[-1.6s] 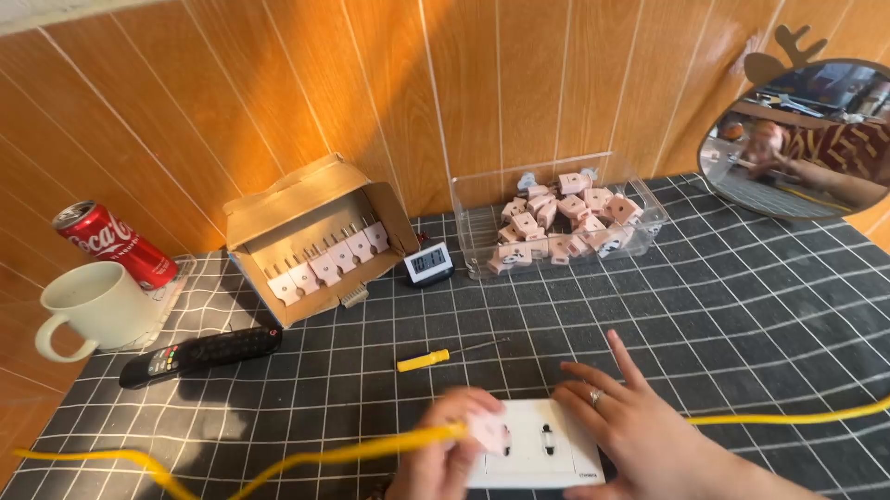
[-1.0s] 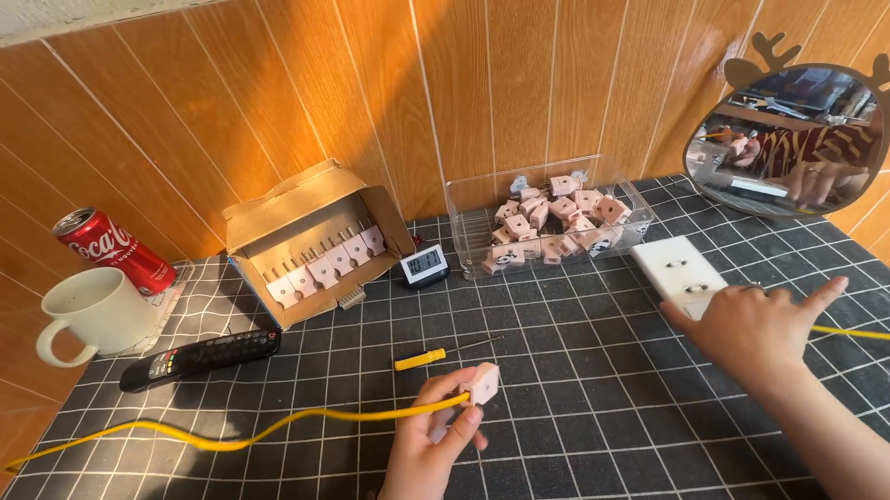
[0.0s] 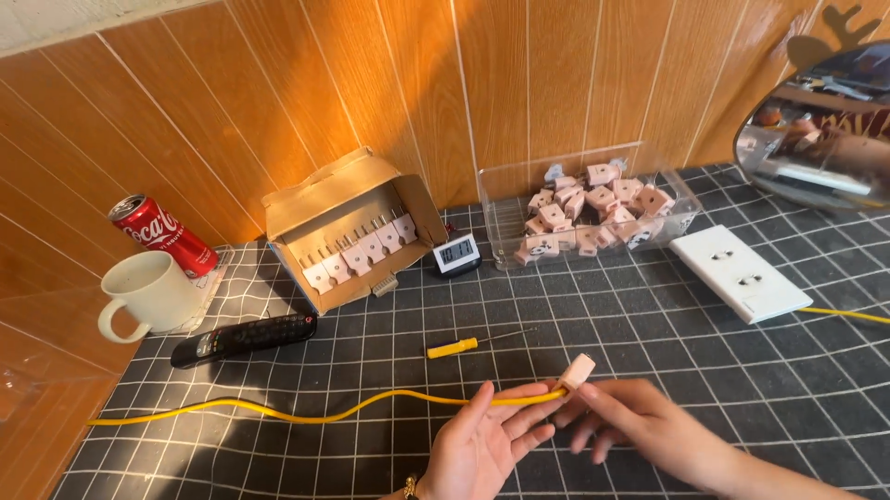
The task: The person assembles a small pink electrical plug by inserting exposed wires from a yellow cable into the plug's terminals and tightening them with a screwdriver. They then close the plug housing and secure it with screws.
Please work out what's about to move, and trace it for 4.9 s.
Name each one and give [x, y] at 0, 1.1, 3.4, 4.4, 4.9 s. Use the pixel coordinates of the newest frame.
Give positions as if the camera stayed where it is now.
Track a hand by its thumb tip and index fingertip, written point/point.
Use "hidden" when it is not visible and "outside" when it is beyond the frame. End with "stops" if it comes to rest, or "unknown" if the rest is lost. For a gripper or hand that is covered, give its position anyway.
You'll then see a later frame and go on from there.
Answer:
yellow cable: [327, 418] [326, 406] stops
yellow-handled screwdriver: [471, 343] [474, 335] [479, 349] [494, 372] [493, 370]
pink plug housing: [577, 372] [580, 368] [558, 361] [581, 359] [574, 352]
left hand: [489, 382]/[548, 385] [465, 371]/[474, 343] [465, 361]/[475, 342] [498, 385]/[492, 367] [480, 373]/[492, 363]
right hand: [584, 391]/[556, 418] [586, 378]/[561, 349] [760, 440]/[743, 369] [571, 375]/[580, 352] [596, 350]/[560, 336]

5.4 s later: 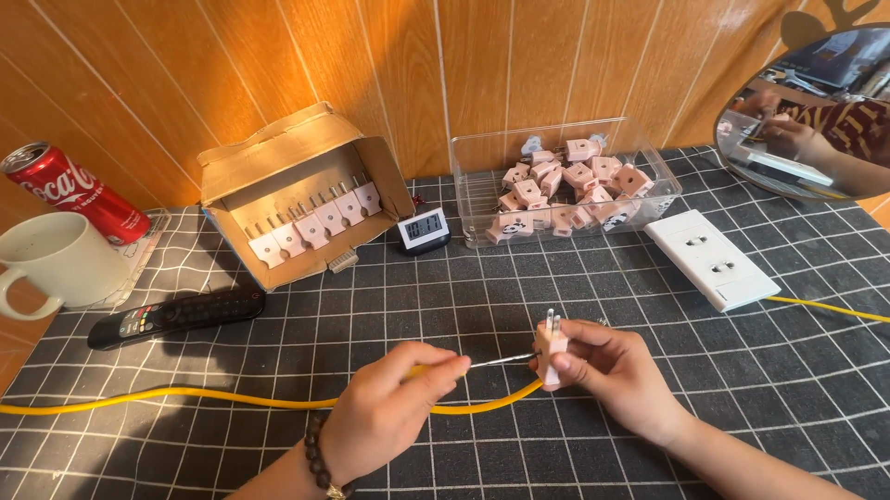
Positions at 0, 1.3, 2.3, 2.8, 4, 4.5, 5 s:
left hand: [448, 383]/[463, 357] [445, 364]/[458, 339] [458, 377]/[463, 345] [447, 369]/[465, 348] [451, 373]/[462, 348] [437, 364]/[454, 348] [434, 363]/[453, 353]

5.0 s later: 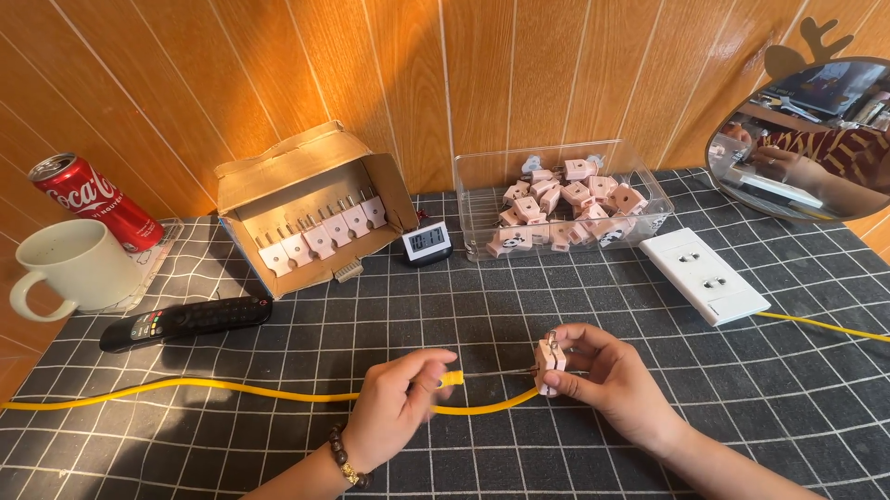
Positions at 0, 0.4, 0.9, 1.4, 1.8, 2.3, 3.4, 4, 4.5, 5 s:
yellow-handled screwdriver: [458, 378] [460, 377] [461, 373] [460, 373] [457, 366] [487, 452] [484, 454] [485, 453] [485, 446] [471, 396]
pink plug housing: [548, 362] [549, 361] [548, 358] [549, 361] [552, 365] [537, 385] [583, 350] [597, 325] [605, 316] [605, 316]
pink plug housing half: hidden hidden hidden hidden [570, 356] [560, 391] hidden hidden [623, 335] [623, 335]
left hand: [436, 370]/[455, 361] [456, 387]/[461, 361] [450, 385]/[466, 363] [454, 382]/[464, 364] [442, 372]/[455, 351] [477, 441]/[486, 427] [484, 433]/[487, 425] [484, 433]/[487, 424] [484, 427]/[487, 417] [476, 411]/[474, 373]
right hand: [548, 381]/[549, 344] [554, 375]/[559, 340] [553, 379]/[551, 334] [546, 379]/[546, 353] [554, 366]/[566, 348] [553, 362]/[520, 354] [554, 369]/[559, 328] [577, 328]/[581, 303] [567, 354]/[546, 359] [569, 356]/[561, 343]

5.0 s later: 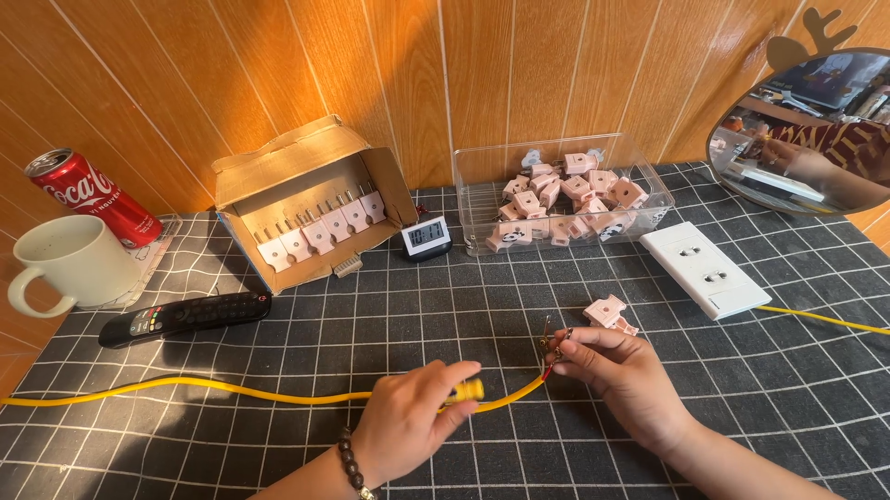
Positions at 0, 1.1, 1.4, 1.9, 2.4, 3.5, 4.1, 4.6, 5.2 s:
yellow-handled screwdriver: [471, 390] [470, 391] [470, 394] [467, 377] [459, 376] [479, 447] [462, 375] [465, 381] [460, 387]
metal plug prong: [548, 344] [544, 352] [542, 351] [552, 348] [546, 349] [525, 341] stops
metal plug prong: [559, 344] [557, 359] [556, 359] [559, 358] [555, 355] [554, 362] stops
left hand: [476, 405]/[474, 368] [471, 411]/[480, 406] [470, 411]/[481, 407] [455, 390]/[470, 365] [462, 386]/[462, 355] [488, 433]/[484, 419] [457, 382]/[461, 364] [446, 388]/[477, 382] [441, 379]/[460, 372]
right hand: [569, 351]/[561, 338] [564, 362]/[555, 355] [562, 361]/[553, 355] [561, 358]/[556, 356] [563, 360]/[553, 351] [561, 363]/[546, 360] [563, 357]/[547, 353] [559, 361]/[548, 360] [557, 366]/[545, 364]

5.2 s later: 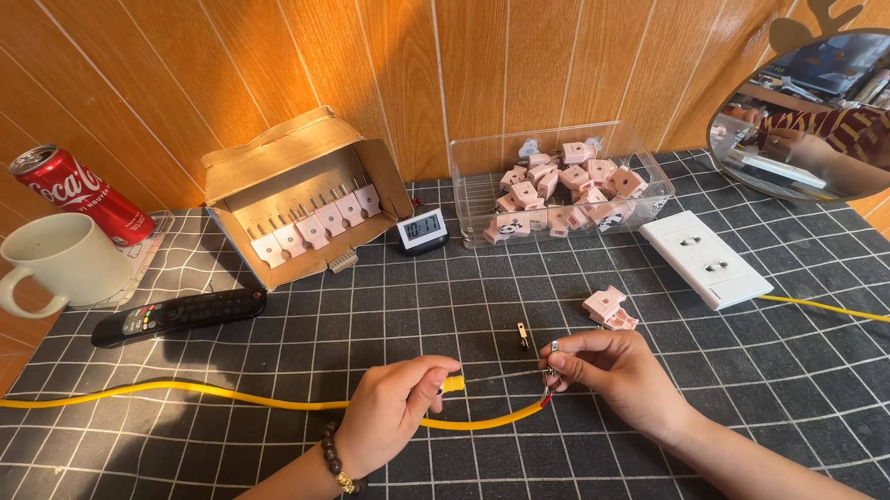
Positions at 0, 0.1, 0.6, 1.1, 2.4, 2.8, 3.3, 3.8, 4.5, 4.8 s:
yellow cable: [271, 401] [272, 404] [270, 404] [273, 397] [282, 391] [283, 388] [283, 390] [285, 389] [283, 402] [280, 414]
yellow-handled screwdriver: [456, 383] [456, 377] [468, 415] [476, 432] [470, 453] [469, 455] [466, 450] [467, 449] [470, 457] [472, 460]
metal plug prong: [552, 362] [552, 361] [551, 359] [547, 368] [547, 405] [548, 407] [553, 373] [550, 365] stops
left hand: [437, 376]/[456, 368] [460, 393]/[466, 363] [488, 438]/[468, 408] [459, 430]/[476, 410] [459, 420]/[469, 424] [455, 416]/[463, 426] [452, 411]/[462, 420] [457, 411]/[465, 415] [467, 417]/[466, 424] [480, 438]/[478, 427]
right hand: [555, 361]/[543, 359] [555, 360]/[541, 356] [562, 354]/[550, 348] [557, 360]/[538, 359] [548, 392]/[531, 395] [546, 396]/[531, 400] [552, 366]/[537, 364] [548, 394]/[545, 397] [554, 405]/[553, 402] [554, 378]/[564, 373]

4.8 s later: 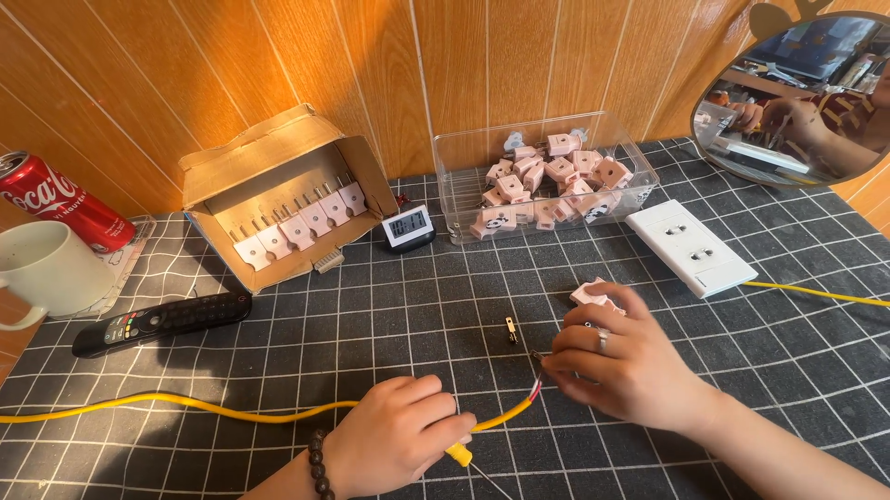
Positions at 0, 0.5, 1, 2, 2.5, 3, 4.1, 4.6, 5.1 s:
yellow cable: [264, 418] [258, 423] [240, 361] stops
yellow-handled screwdriver: [462, 456] [465, 451] [436, 375] [470, 484] [446, 440] [462, 461] [464, 445] [461, 363] [460, 389]
pink plug housing: [588, 292] [588, 292] [588, 292] [586, 296] [523, 407] [508, 445] [515, 429] [558, 338] [556, 344]
metal plug prong: [538, 357] [540, 358] [542, 360] [498, 453] [496, 426] [507, 440] [500, 434] [540, 327] [538, 332]
left hand: [470, 433]/[467, 422] [468, 428]/[468, 418] [437, 380]/[440, 345] [478, 437]/[487, 450] [478, 423]/[481, 417] [490, 439]/[493, 430] [490, 437]/[488, 427] [446, 387]/[462, 365] [454, 411]/[463, 392]
right hand: [541, 370]/[551, 365] [540, 360]/[544, 352] [538, 380]/[543, 357] [587, 310]/[568, 284] [527, 436]/[491, 376] [500, 470]/[502, 463] [499, 450]/[493, 446] [543, 346]/[533, 319] [546, 353]/[532, 321]

